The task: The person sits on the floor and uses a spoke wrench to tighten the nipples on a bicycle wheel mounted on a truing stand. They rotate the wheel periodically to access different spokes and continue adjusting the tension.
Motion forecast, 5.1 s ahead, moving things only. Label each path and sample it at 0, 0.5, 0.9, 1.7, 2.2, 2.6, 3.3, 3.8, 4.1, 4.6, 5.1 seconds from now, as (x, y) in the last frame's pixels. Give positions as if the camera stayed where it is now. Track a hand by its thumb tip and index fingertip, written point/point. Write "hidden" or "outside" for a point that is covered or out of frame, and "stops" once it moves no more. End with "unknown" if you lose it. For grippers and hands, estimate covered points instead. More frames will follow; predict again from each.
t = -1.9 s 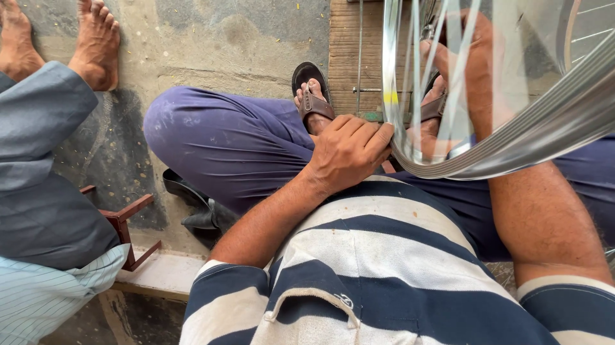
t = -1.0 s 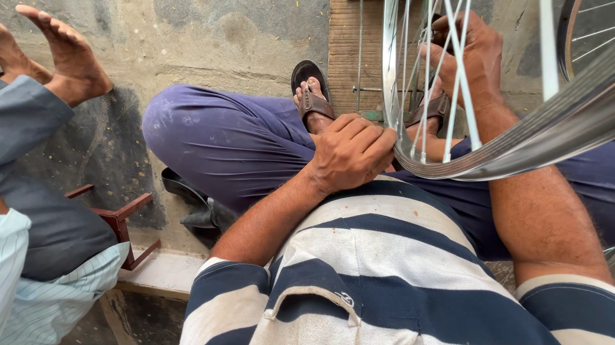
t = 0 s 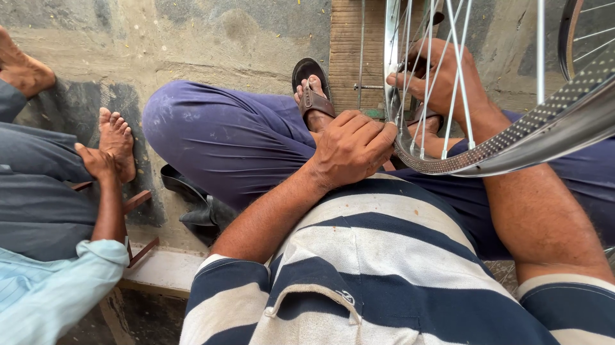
small round metal spoke wrench: (401, 71) (404, 71) (397, 71) (392, 73) (393, 75) (394, 73) (415, 48) (401, 79) (398, 78) (397, 75) (403, 82)
left hand: (393, 145)/(392, 126) (393, 146)/(394, 127) (390, 141)/(391, 122) (402, 154)/(399, 132) (403, 155)/(401, 133) (403, 154)/(400, 132) (400, 151)/(398, 129) (401, 156)/(398, 131) (401, 155)/(398, 131) (401, 152)/(399, 130) (404, 158)/(400, 131)
right hand: (388, 82)/(411, 61) (383, 81)/(416, 71) (400, 80)/(403, 58) (394, 82)/(394, 62) (396, 84)/(389, 64) (384, 83)/(392, 65) (425, 54)/(424, 39) (407, 75)/(410, 64) (404, 82)/(416, 71) (398, 75)/(404, 61) (406, 92)/(412, 69)

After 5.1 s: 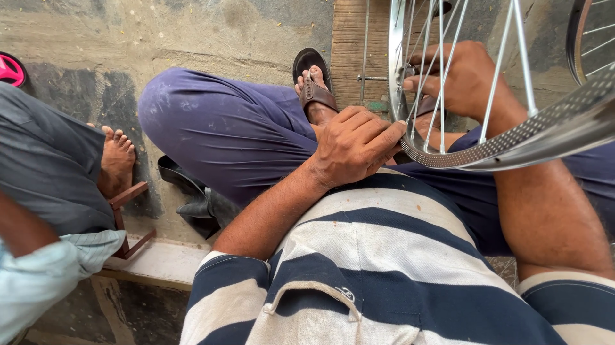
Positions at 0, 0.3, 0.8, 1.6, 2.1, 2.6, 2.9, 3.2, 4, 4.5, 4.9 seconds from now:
silver spoked bicycle wheel: (484, 83) (485, 86) (496, 76) (488, 29) (486, 35) (481, 38) (484, 44) (493, 47) (521, 70) (513, 75) (523, 76)
small round metal spoke wrench: (406, 76) (399, 72) (442, 32) (447, 41) (421, 58) (409, 60) (411, 65) (412, 67) (417, 64) (407, 71) (433, 30)
left hand: (406, 154)/(402, 126) (404, 149)/(401, 125) (399, 144)/(401, 125) (397, 142)/(401, 122) (400, 138)/(401, 121) (402, 133)/(403, 118) (402, 133)/(405, 118) (406, 134)/(409, 119) (406, 142)/(411, 117) (409, 142)/(413, 119) (454, 193)/(440, 145)
right hand: (408, 86)/(414, 63) (400, 82)/(404, 58) (439, 36)/(436, 23) (431, 33)/(429, 23) (426, 56)/(424, 38) (410, 68)/(411, 44) (412, 72)/(417, 52) (415, 74)/(413, 49) (397, 81)/(417, 61) (408, 78)/(413, 51) (430, 43)/(443, 21)

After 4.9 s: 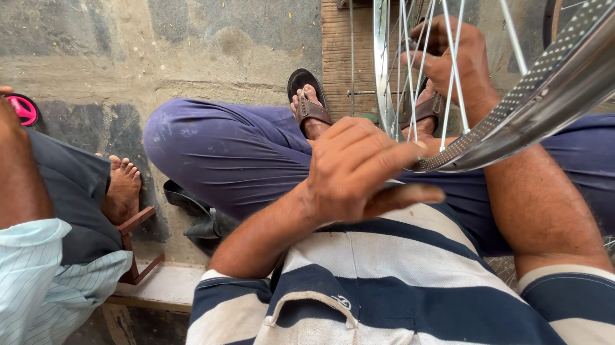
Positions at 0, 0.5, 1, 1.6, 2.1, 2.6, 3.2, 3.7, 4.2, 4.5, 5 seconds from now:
silver spoked bicycle wheel: (475, 84) (468, 85) (466, 86) (467, 87) (467, 87) (466, 89) stops
small round metal spoke wrench: (407, 46) (417, 42) (418, 41) (415, 41) (414, 42) (414, 45) (397, 66) (385, 79) (383, 80) (382, 85) (392, 67)
left hand: (428, 192)/(412, 150) (380, 145)/(376, 121) (382, 144)/(381, 125) (384, 145)/(381, 125) (383, 144)/(381, 126) (387, 152)/(384, 133) (385, 147)/(383, 130) (387, 151)/(384, 133) stops
right hand: (406, 57)/(415, 37) (413, 48)/(424, 36) (415, 51)/(423, 42) (414, 53)/(424, 38) (413, 49)/(423, 39) (411, 53)/(419, 43) (399, 69)/(405, 51) (379, 90)/(387, 69) (375, 93)/(379, 74) (369, 93)/(389, 77) (399, 69)/(400, 60)

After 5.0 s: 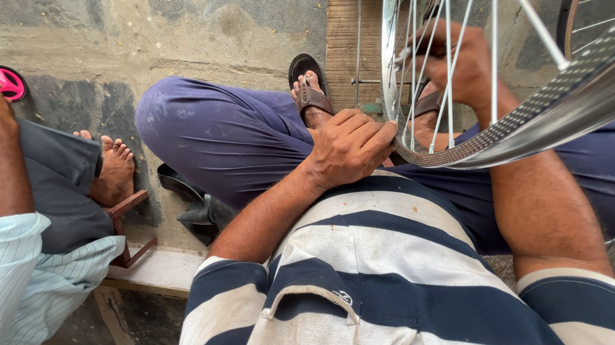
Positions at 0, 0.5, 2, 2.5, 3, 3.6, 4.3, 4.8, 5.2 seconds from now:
silver spoked bicycle wheel: (479, 81) (481, 82) (480, 82) (484, 78) outside (490, 60) (483, 74) stops
small round metal spoke wrench: (404, 56) (397, 66) (392, 67) (394, 70) (410, 69) (449, 20) (437, 25) (443, 24) (439, 23)
left hand: (397, 145)/(393, 125) (403, 152)/(399, 131) (401, 151)/(399, 129) (401, 152)/(399, 131) (420, 176)/(406, 135) (394, 142)/(388, 125) stops
right hand: (411, 59)/(413, 49) (408, 62)/(405, 53) (378, 85)/(423, 73) (376, 78)/(407, 70) (396, 83)/(400, 63) (445, 20)/(439, 8) (443, 32)/(438, 17) (451, 22)/(439, 11) (447, 21)/(437, 23)

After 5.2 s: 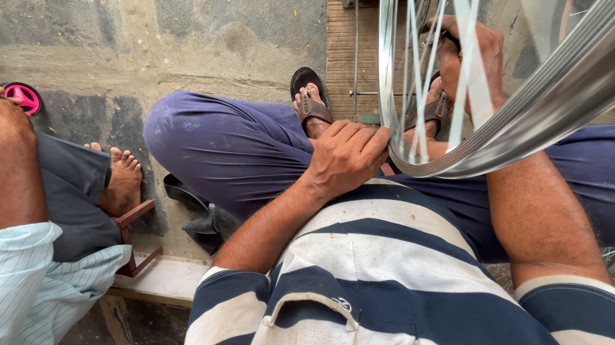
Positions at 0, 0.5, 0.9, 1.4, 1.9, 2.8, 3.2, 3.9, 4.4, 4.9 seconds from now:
silver spoked bicycle wheel: (477, 86) (478, 85) (477, 88) (475, 86) (485, 59) (482, 65) (492, 65) (492, 62) (491, 52) (483, 57)
small round metal spoke wrench: (434, 35) (432, 43) (431, 43) (429, 46) hidden hidden (406, 55) (405, 55) hidden hidden
left hand: (389, 150)/(386, 130) (386, 148)/(385, 130) (393, 159)/(387, 141) (395, 160)/(391, 136) (419, 47)/outside (426, 60)/(415, 11) (427, 59)/(413, 6) (425, 58)/(415, 7) (426, 61)/(415, 11) (425, 66)/(416, 21)
right hand: (443, 34)/(433, 36) (445, 36)/(434, 26) (441, 42)/(431, 34) (434, 41)/(423, 34) (416, 61)/(406, 41) (394, 84)/(397, 66) (398, 83)/(408, 67) (396, 83)/(406, 68) (405, 77)/(412, 66) (408, 66)/(415, 63)

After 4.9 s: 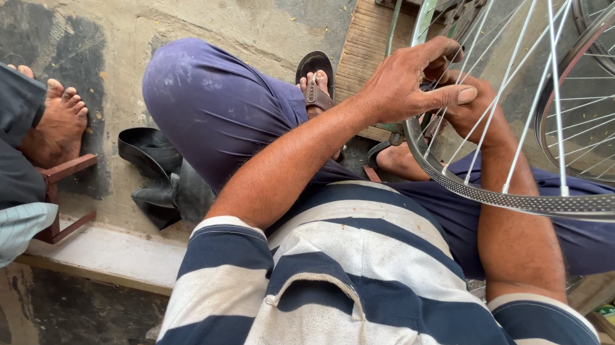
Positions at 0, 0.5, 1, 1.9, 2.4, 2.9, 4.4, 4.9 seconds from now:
silver spoked bicycle wheel: (511, 105) (511, 104) outside outside (504, 115) (492, 128) (491, 132) (491, 135)
left hand: (463, 99)/(455, 54) (463, 96)/(456, 49) (447, 98)/(441, 50) (457, 188)/(453, 175) (404, 168)/(411, 149) (400, 171)/(407, 150) (404, 175)/(407, 160) (405, 176)/(409, 160)
right hand: (431, 92)/(433, 91) (425, 95)/(423, 92) (424, 102)/(423, 83) (460, 79)/(463, 61) (437, 86)/(454, 69) (440, 89)/(447, 77) (432, 95)/(447, 80) (428, 95)/(444, 78)

